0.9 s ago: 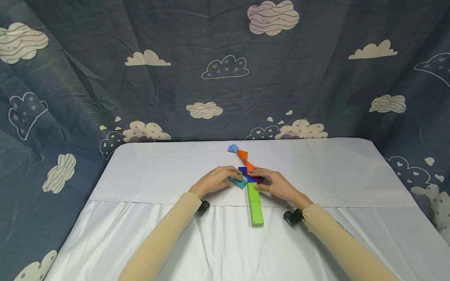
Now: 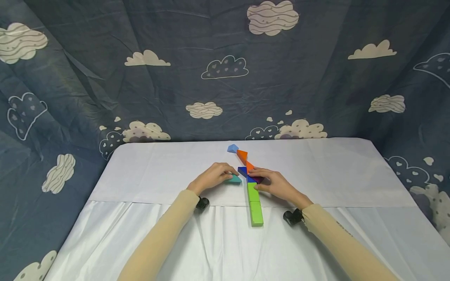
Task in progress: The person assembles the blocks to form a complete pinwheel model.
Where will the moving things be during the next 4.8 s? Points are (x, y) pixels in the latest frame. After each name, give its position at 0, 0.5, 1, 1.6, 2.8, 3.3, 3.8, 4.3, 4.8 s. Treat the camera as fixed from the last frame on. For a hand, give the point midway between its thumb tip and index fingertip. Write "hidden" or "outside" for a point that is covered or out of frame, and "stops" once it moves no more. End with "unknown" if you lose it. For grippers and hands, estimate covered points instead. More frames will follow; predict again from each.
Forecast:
left hand: (242, 175) (242, 174) (238, 174) (243, 171) (245, 169) (238, 158) (238, 151) (240, 151) (237, 153)

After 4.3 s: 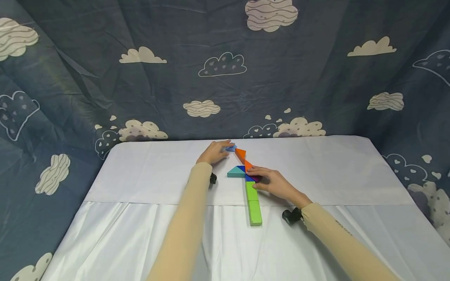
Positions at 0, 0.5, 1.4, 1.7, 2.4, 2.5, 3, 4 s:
light blue triangular block: (231, 148) (229, 151) (227, 156) (226, 158) (226, 158) (226, 158) (223, 159) (229, 168)
left hand: (238, 149) (235, 152) (234, 155) (234, 156) (233, 155) (232, 155) (230, 157) (234, 167)

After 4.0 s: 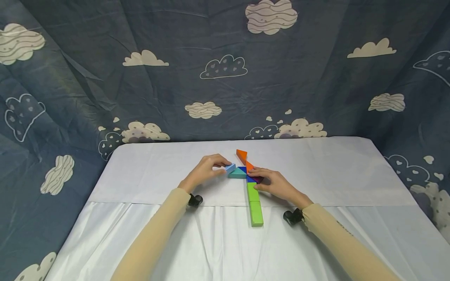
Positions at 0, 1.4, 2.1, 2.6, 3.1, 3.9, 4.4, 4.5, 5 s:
light blue triangular block: (230, 169) (239, 183) (240, 180) stops
left hand: (235, 168) (245, 185) (246, 184) (246, 182) (246, 172) (249, 156) (248, 157) (247, 158) (243, 159)

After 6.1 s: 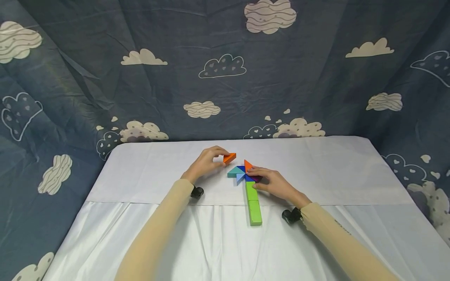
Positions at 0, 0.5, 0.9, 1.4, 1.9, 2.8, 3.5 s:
orange triangular block: (229, 158) (233, 167) (237, 180) (240, 185) (240, 191) (242, 189) hidden
left hand: (235, 159) (238, 169) (244, 181) (249, 186) (250, 191) (246, 193) unknown

